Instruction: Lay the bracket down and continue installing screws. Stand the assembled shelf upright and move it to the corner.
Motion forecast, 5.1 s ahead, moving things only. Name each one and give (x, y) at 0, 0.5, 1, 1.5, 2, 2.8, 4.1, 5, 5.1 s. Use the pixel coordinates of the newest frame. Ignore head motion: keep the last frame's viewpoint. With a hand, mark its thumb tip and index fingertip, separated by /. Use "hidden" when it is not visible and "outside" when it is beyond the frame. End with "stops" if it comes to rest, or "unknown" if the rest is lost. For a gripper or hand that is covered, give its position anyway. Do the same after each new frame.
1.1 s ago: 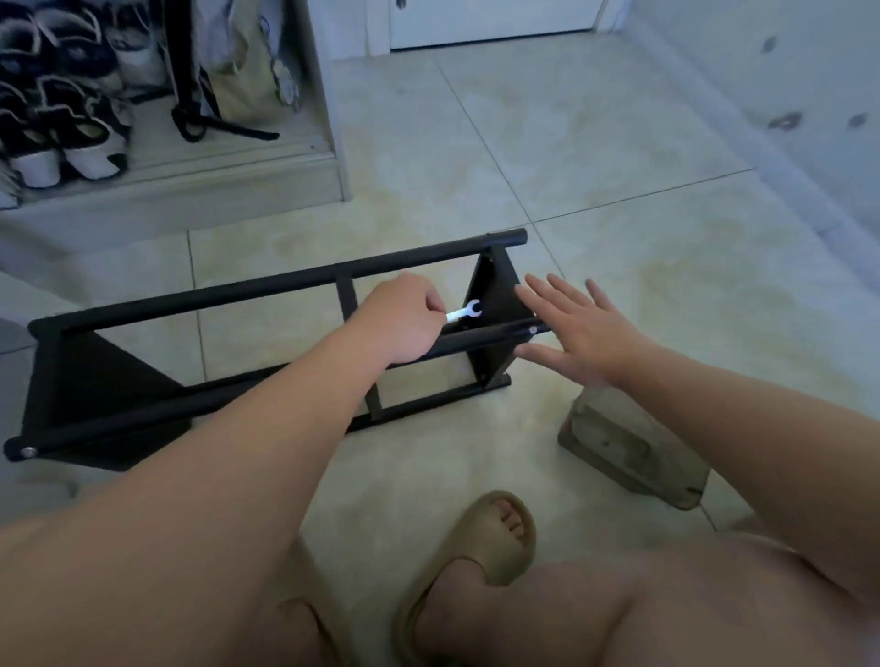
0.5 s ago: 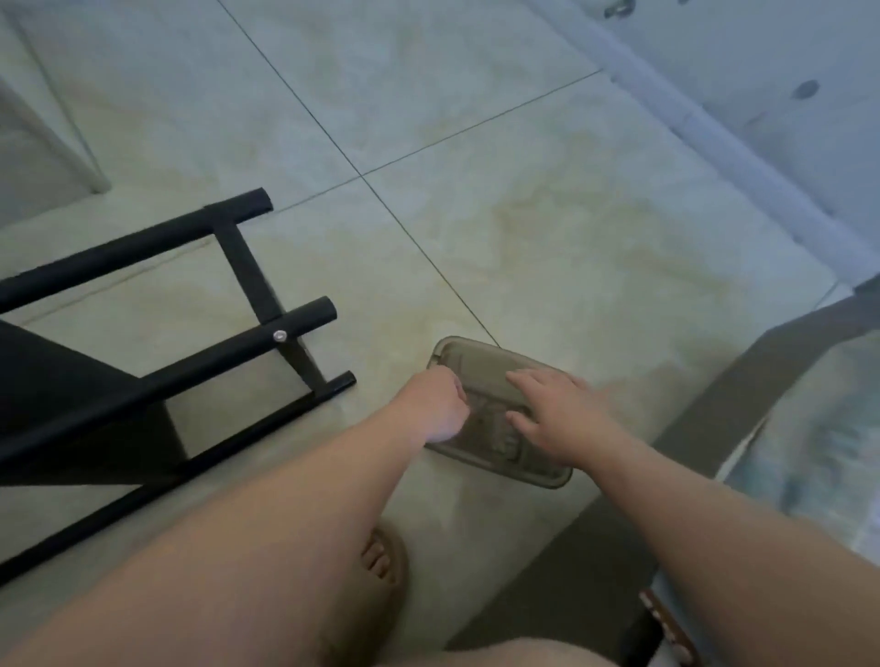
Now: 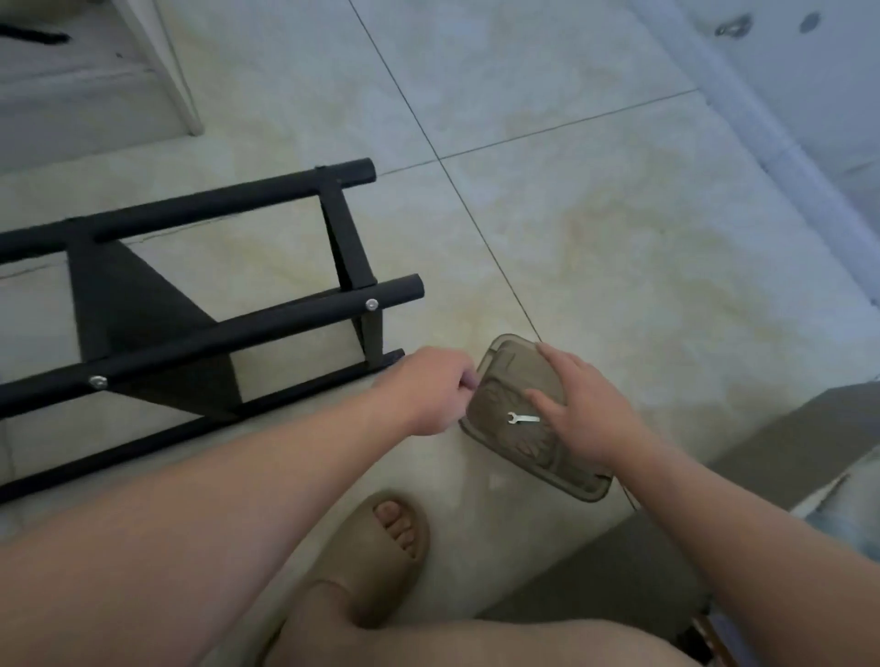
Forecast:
black three-tier shelf: (144, 330) (90, 351) (101, 325) (224, 118) (337, 51) (313, 54) (324, 48) stops
left hand: (465, 387)/(473, 393) (251, 342)/(241, 293) (155, 307)/(182, 293) outside outside outside (68, 347)/(26, 289) unknown
right hand: (524, 389)/(536, 340) (387, 296)/(414, 246) (391, 253)/(396, 231) unknown

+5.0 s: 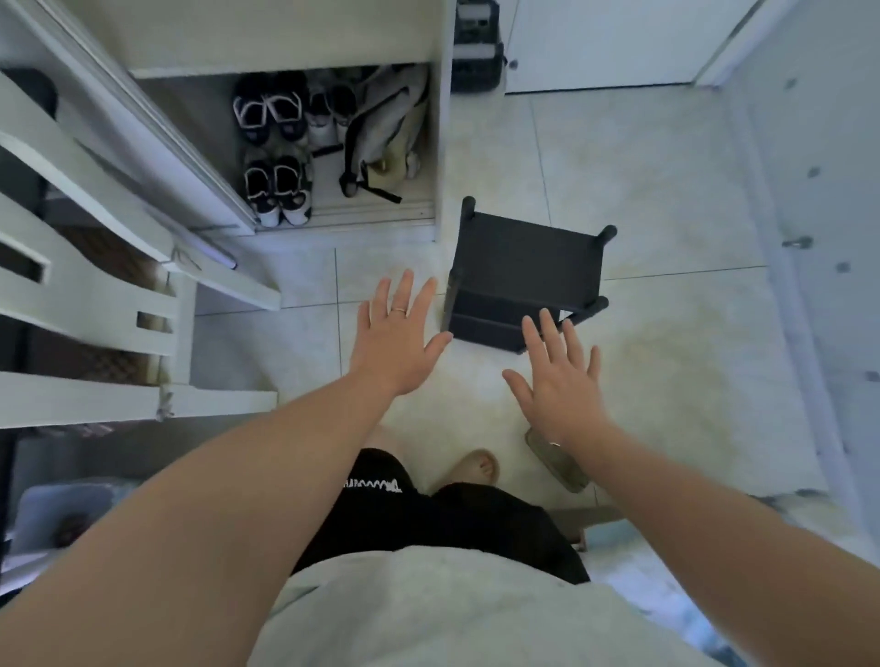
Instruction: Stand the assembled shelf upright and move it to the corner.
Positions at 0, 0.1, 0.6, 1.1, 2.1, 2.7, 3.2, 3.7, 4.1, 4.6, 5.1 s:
black three-tier shelf: (523, 275) (523, 275) (523, 275) (525, 304) (631, 174) (771, 42) outside outside outside outside outside
left hand: (445, 328)/(428, 277) (454, 320)/(439, 268) (449, 242)/(445, 208) (475, 253)/(462, 242) (617, 55)/(593, 83) outside outside outside outside outside outside
right hand: (509, 367)/(530, 319) (525, 351)/(548, 304) (540, 281)/(570, 253) (563, 274)/(595, 260) (729, 137)/(732, 153) outside outside outside outside outside outside

